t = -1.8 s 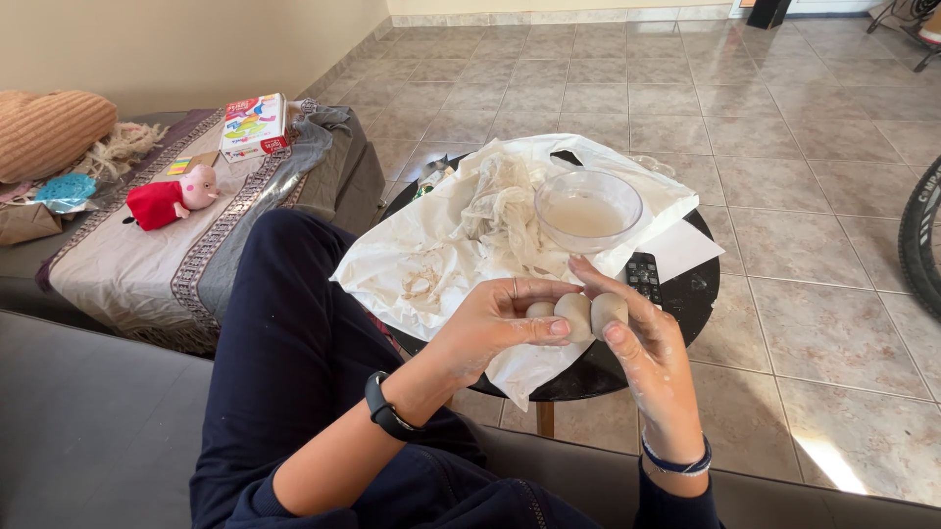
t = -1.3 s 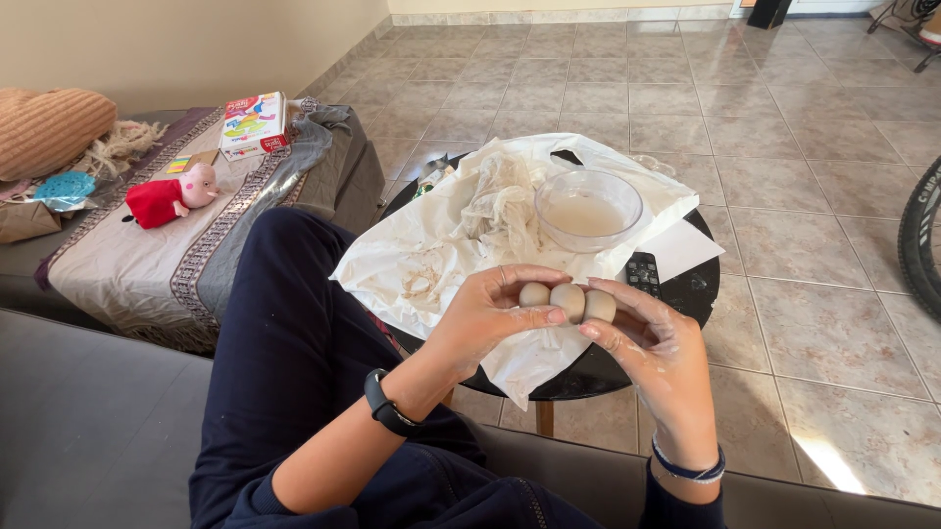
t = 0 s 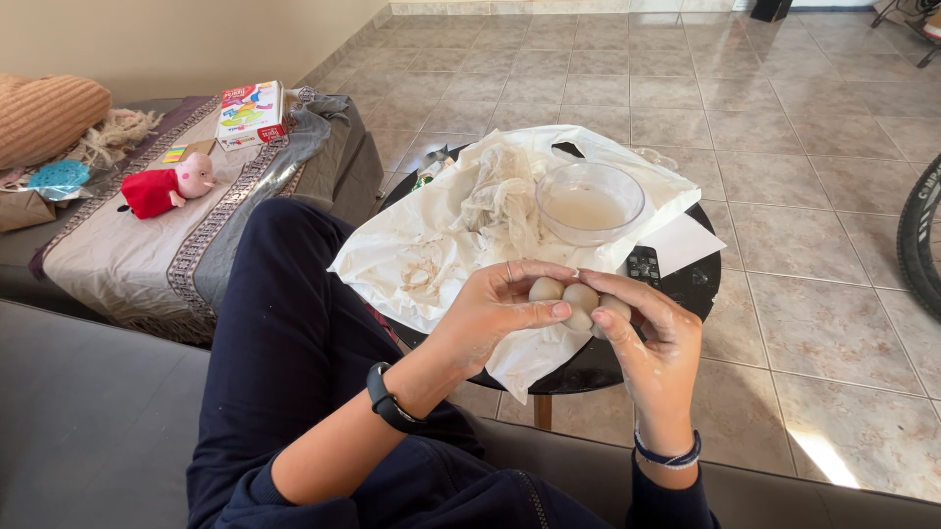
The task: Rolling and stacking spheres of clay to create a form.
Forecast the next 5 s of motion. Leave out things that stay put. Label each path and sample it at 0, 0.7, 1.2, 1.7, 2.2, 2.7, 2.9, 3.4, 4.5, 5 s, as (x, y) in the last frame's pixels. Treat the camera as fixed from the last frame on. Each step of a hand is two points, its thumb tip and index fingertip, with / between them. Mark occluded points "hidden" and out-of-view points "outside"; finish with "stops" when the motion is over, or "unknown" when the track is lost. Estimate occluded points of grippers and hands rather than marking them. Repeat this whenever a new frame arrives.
stack of three grey clay balls: (579, 304) (573, 301) (573, 297) (577, 308) (563, 287) (562, 291) (565, 283) (563, 290) (589, 329) (566, 292)
left hand: (561, 311)/(572, 278) (556, 310)/(563, 277) (558, 308)/(567, 275) (562, 303)/(575, 278) (549, 287)/(558, 260) (538, 276)/(555, 255) (509, 241)/(551, 235) (551, 294)/(564, 269) (568, 317)/(586, 293) (550, 303)/(562, 256)
right hand: (592, 307)/(596, 277) (587, 315)/(589, 284) (589, 314)/(593, 280) (598, 299)/(597, 292) (608, 289)/(582, 261) (575, 309)/(587, 267) (584, 300)/(594, 260) (573, 315)/(589, 271) (623, 305)/(617, 293) (585, 301)/(575, 268)

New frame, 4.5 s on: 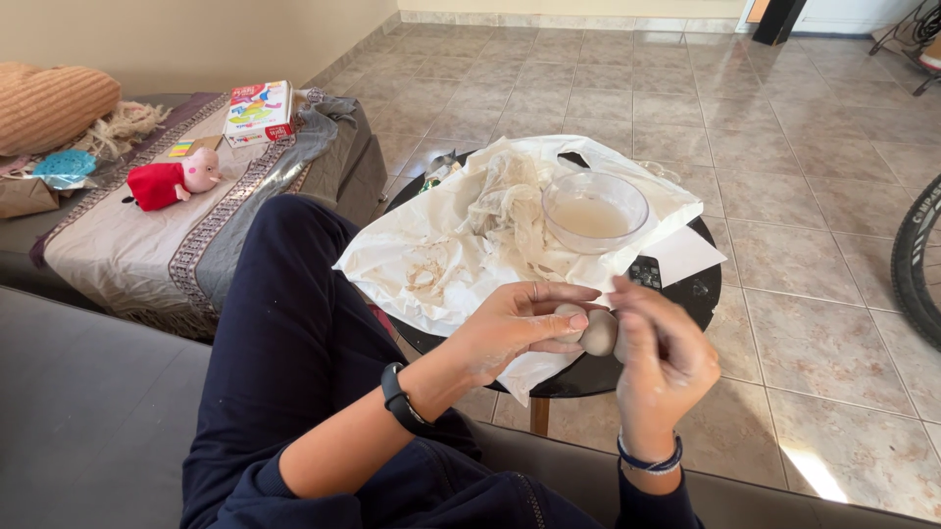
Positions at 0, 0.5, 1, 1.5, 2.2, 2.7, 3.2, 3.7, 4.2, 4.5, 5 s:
stack of three grey clay balls: (597, 332) (575, 295) (586, 305) (590, 338) (577, 306) (582, 321) stops
left hand: (576, 320)/(593, 298) (559, 306)/(572, 259) (561, 286)/(579, 286) (577, 322)/(590, 311) (571, 333)/(579, 279) (571, 353)/(588, 301) (563, 331)/(582, 303) (561, 331)/(574, 292) (559, 328)/(573, 291) (561, 326)/(575, 294) (561, 318)/(575, 296)
right hand: (632, 309)/(627, 298) (593, 305)/(583, 272) (584, 322)/(597, 303) (603, 315)/(621, 293) (608, 299)/(584, 294) (599, 333)/(601, 302) (588, 348)/(603, 301) (598, 343)/(601, 308) (590, 345)/(600, 313) (590, 348)/(599, 319) (590, 339)/(596, 331)

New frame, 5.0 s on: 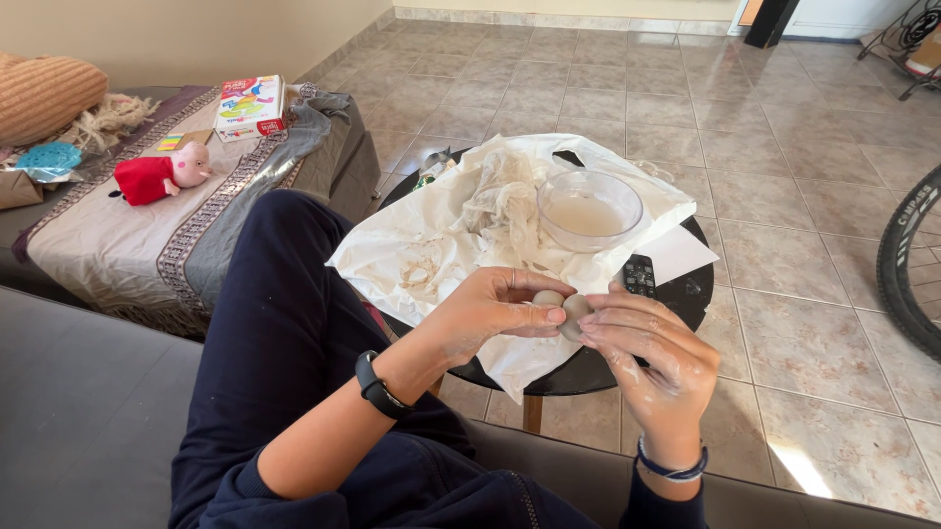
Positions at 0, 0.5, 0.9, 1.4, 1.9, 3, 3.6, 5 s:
stack of three grey clay balls: (575, 316) (578, 322) (567, 296) (567, 294) (575, 291) (596, 314) (660, 348) (662, 347)
left hand: (556, 315)/(570, 294) (559, 318)/(573, 295) (551, 302)/(560, 271) (552, 300)/(558, 264) (556, 299)/(563, 266) (575, 329)/(555, 246) (580, 339)/(605, 313) (577, 323)/(610, 337)
right hand: (585, 335)/(590, 327) (635, 310)/(629, 291) (618, 289)/(579, 285) (587, 317)/(587, 281) (595, 309)/(602, 268) (643, 306)/(631, 259) (725, 306)/(707, 338) (738, 314)/(711, 340)

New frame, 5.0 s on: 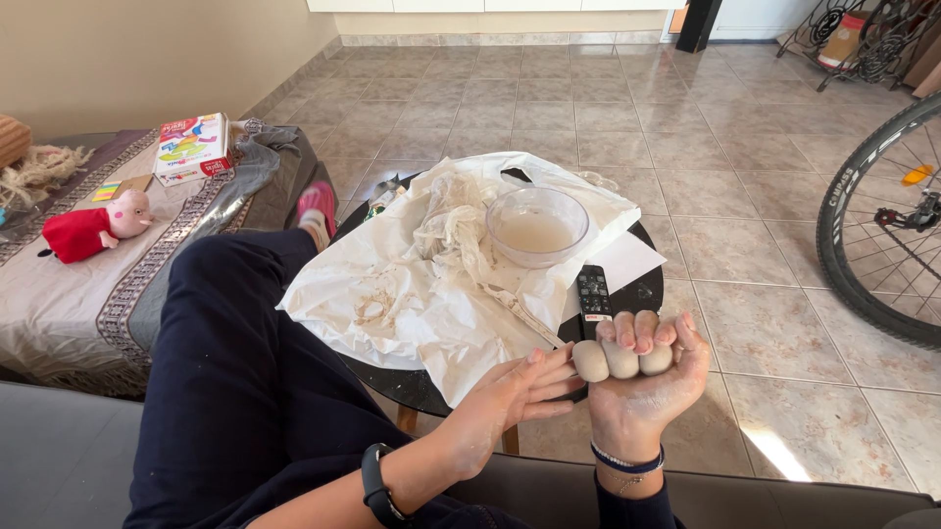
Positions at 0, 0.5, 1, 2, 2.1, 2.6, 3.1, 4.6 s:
stack of three grey clay balls: (622, 359) (639, 353) (634, 360) (616, 363) (604, 367) (485, 376) (461, 358) (513, 388)
left hand: (536, 344)/(573, 352) (538, 345)/(565, 341) (546, 354)/(583, 350) (530, 345)/(572, 340) (528, 346)/(567, 332) (434, 311)/(498, 294) (425, 283)/(485, 278) (516, 468)/(540, 308)
right hand: (690, 319)/(668, 347) (718, 325)/(689, 349) (712, 331)/(682, 356) (700, 352)/(660, 372) (692, 360)/(638, 380) (491, 446)/(472, 352) (455, 450)/(503, 316) (501, 443)/(540, 382)

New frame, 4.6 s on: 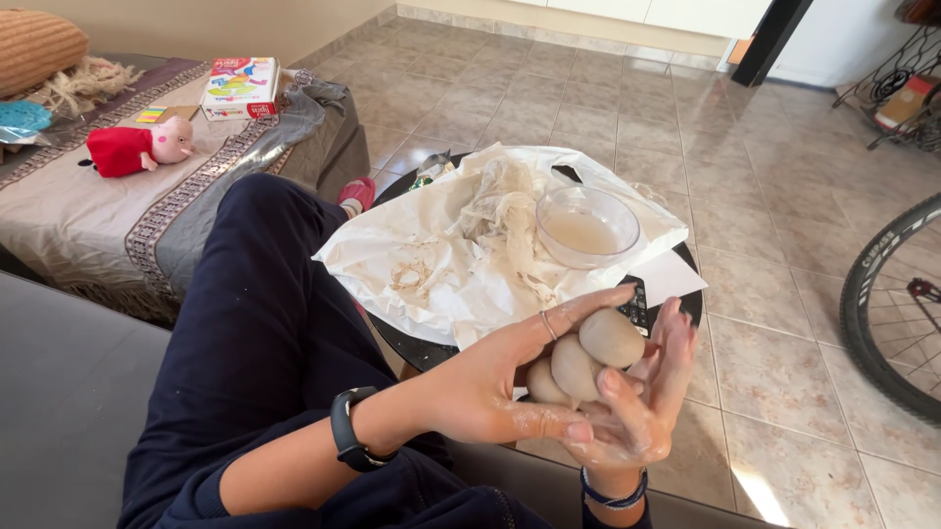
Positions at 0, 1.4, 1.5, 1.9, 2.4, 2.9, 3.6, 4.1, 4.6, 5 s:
stack of three grey clay balls: (579, 366) (603, 359) (594, 347) (579, 317) (577, 329) (594, 350) (596, 314) (603, 330) (587, 308) (603, 318)
left hand: (583, 440)/(621, 293) (587, 384)/(607, 277) (579, 377)/(597, 267) (573, 347)/(570, 277) (580, 356)/(581, 290) (586, 351)/(601, 306) (570, 323)/(581, 279) (583, 359)/(590, 308) (562, 326)/(570, 280) (578, 348)/(587, 293)
right hand: (552, 418)/(604, 366) (636, 449)/(656, 382) (637, 415)/(643, 351) (559, 350)/(604, 316) (561, 342)/(592, 319) (616, 358)/(624, 342) (586, 339)/(625, 309) (614, 344)/(624, 343) (580, 346)/(637, 296) (605, 348)/(644, 306)

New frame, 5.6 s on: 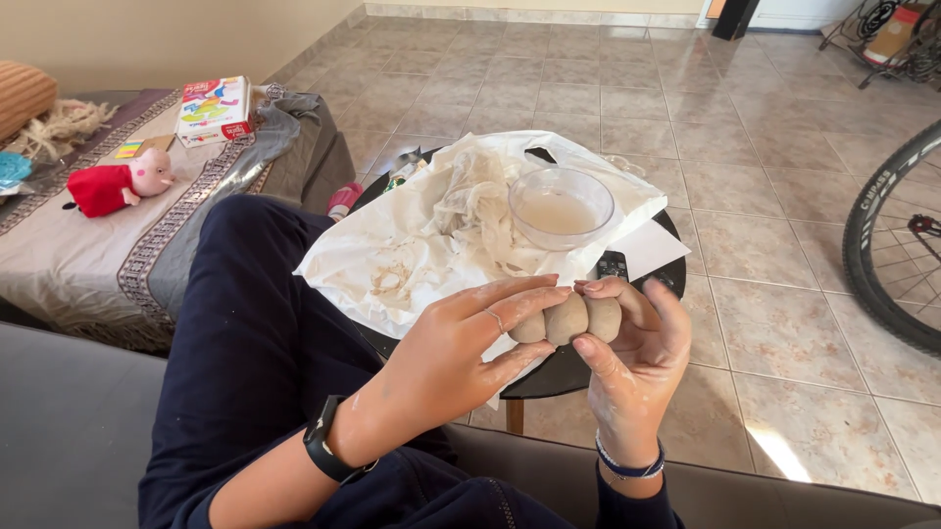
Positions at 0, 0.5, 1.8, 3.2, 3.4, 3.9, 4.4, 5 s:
stack of three grey clay balls: (565, 317) (569, 325) (562, 349) (597, 403) (604, 397) (584, 398) (576, 382) (541, 351)
left hand: (552, 358)/(564, 290) (551, 362)/(567, 300) (541, 367)/(549, 325) (580, 451)/(570, 392) (592, 448)/(587, 386) (617, 440)/(618, 337) (601, 399)/(616, 355) (535, 321)/(561, 304)
right hand: (576, 346)/(642, 285) (581, 346)/(657, 291) (538, 369)/(566, 315) (647, 387)/(647, 372) (666, 376)/(655, 373) (640, 379)/(630, 364) (685, 410)/(674, 367) (628, 395)/(628, 335)

